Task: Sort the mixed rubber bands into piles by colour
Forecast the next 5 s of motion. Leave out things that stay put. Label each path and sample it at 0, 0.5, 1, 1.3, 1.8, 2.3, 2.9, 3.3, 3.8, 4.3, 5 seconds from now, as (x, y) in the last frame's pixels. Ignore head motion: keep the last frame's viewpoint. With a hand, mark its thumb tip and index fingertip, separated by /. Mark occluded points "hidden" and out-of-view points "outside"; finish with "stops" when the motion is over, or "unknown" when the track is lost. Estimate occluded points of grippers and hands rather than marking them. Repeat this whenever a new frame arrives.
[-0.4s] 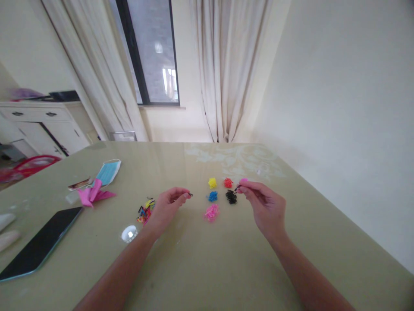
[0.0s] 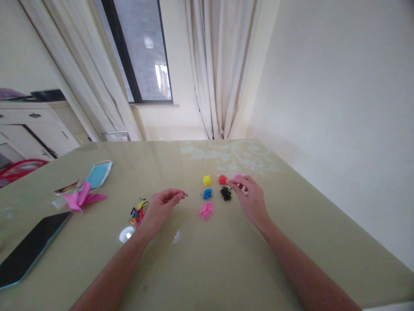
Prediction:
black rubber band: (186, 195) (189, 196) (204, 207) (223, 190) (233, 186) (233, 182) (227, 192) hidden hidden hidden hidden
blue rubber band: hidden hidden hidden hidden hidden hidden hidden (198, 208) (205, 206) (227, 191) (213, 192)
left hand: (185, 194)/(185, 195) (189, 195)/(188, 197) (202, 209)/(204, 210) (180, 203)/(181, 201) (168, 207)/(172, 209) (168, 204)/(170, 205) (168, 196)/(171, 198) (196, 207)/(201, 206) (197, 206)/(200, 208) (169, 204)/(173, 206) (175, 198)/(176, 202)
right hand: (232, 182)/(229, 183) (229, 188)/(227, 189) (206, 209)/(203, 210) (226, 192)/(222, 190) (238, 189)/(236, 190) (238, 185)/(236, 184) (230, 191)/(227, 190) (208, 208)/(206, 202) (212, 205)/(212, 207) (229, 191)/(229, 194) (213, 191)/(213, 193)

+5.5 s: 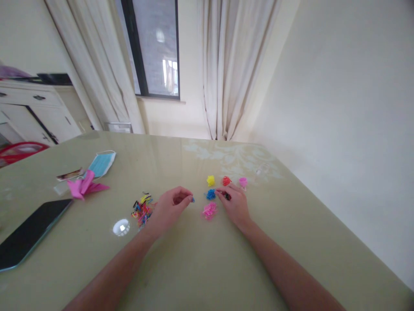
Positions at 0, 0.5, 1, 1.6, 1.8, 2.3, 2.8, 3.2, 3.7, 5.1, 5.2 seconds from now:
blue rubber band: (192, 200) (203, 204) (224, 192) (225, 189) (217, 190) (215, 192) hidden hidden hidden hidden hidden
yellow rubber band: hidden hidden hidden hidden hidden hidden (203, 203) (233, 189) (233, 179) hidden hidden
left hand: (194, 197)/(192, 199) (204, 202)/(201, 204) (177, 201)/(177, 199) (178, 200)/(178, 204) (180, 198)/(180, 201) (189, 199)/(191, 200) (201, 203)/(200, 202) (171, 204)/(169, 205) (176, 197)/(177, 200) (193, 196)/(193, 196) (182, 194)/(183, 195)
right hand: (216, 190)/(216, 193) (206, 207)/(204, 207) (230, 195)/(226, 197) (229, 195)/(226, 194) (221, 192)/(219, 192) (217, 192)/(213, 190) (207, 203)/(206, 204) (238, 189)/(236, 191) (239, 179)/(237, 180) (208, 192)/(205, 193) (211, 185)/(210, 186)

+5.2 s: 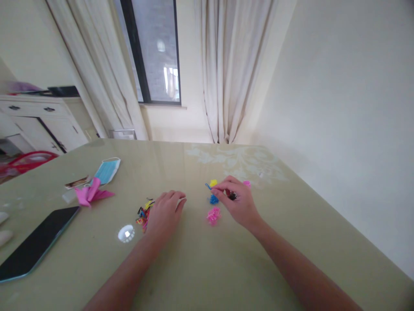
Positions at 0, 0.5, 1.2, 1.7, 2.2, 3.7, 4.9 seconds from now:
blue rubber band: (208, 186) (207, 180) (215, 195) hidden hidden hidden hidden
yellow rubber band: hidden hidden hidden hidden (189, 198) (214, 182) hidden
left hand: (185, 199)/(186, 199) (167, 210)/(165, 206) (160, 202)/(163, 202) (166, 196)/(169, 196) (191, 198)/(188, 195) (170, 205)/(176, 199) (194, 200)/(193, 196)
right hand: (213, 190)/(212, 190) (215, 183)/(213, 183) (217, 194)/(217, 197) (218, 188)/(219, 194) (198, 202)/(198, 199) (217, 181)/(214, 183) (197, 200)/(196, 201)

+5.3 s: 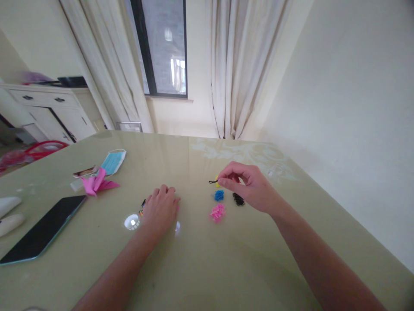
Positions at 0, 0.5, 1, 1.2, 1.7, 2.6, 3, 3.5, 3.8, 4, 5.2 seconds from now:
black rubber band: (213, 181) (226, 179) hidden hidden hidden hidden hidden hidden hidden hidden hidden
yellow rubber band: hidden hidden hidden hidden (194, 193) (208, 187) (213, 183) (220, 176) (220, 179) hidden hidden
yellow rubber band: hidden hidden hidden hidden hidden hidden hidden hidden hidden (192, 192) (216, 173)
left hand: (176, 198)/(174, 196) (174, 202)/(179, 199) (176, 200)/(178, 202) (177, 196)/(178, 201) (194, 194)/(193, 194) (186, 194)/(185, 190) (178, 200)/(179, 203) (178, 194)/(179, 196) (184, 193)/(185, 195) (192, 192)/(193, 194) (160, 195)/(164, 197)
right hand: (219, 180)/(219, 183) (232, 179)/(230, 181) unknown

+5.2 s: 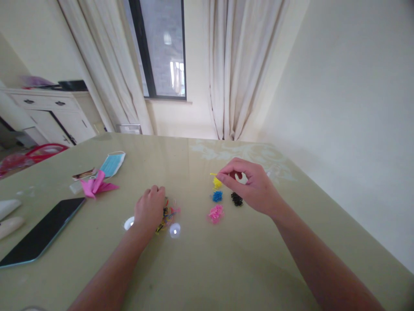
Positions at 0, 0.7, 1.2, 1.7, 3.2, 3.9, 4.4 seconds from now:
black rubber band: hidden hidden (198, 194) (202, 187) (237, 193) hidden hidden
left hand: (159, 197)/(163, 199) (183, 193)/(186, 193) (196, 197)/(196, 196) (190, 195)/(189, 196) (191, 194)/(192, 196) (210, 208)/(208, 208) (208, 207)/(206, 207)
right hand: (220, 175)/(219, 180) (221, 180)/(220, 182) (201, 194)/(200, 193) (207, 188)/(206, 191) (242, 192)/(237, 193) (213, 209)/(211, 207) (219, 206)/(215, 205)

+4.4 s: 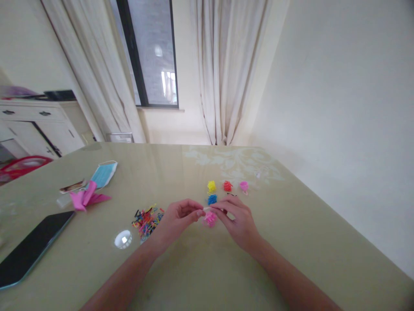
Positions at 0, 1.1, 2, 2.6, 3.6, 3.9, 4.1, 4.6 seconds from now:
pink rubber band: hidden hidden hidden (193, 207) (207, 212) (222, 202) (224, 201) (215, 206)
left hand: (203, 210)/(202, 211) (173, 202)/(172, 207) (177, 202)/(180, 201) (197, 206)/(195, 207) (201, 212)/(202, 211) (176, 215)/(178, 213) (176, 214)/(178, 217) (184, 203)/(184, 206)
right hand: (214, 209)/(210, 208) (213, 213)/(210, 215) (213, 212)/(210, 213) (205, 215)/(204, 209) (212, 212)/(210, 213) (225, 202)/(223, 204) (228, 204)/(225, 203) (219, 206)/(217, 207)

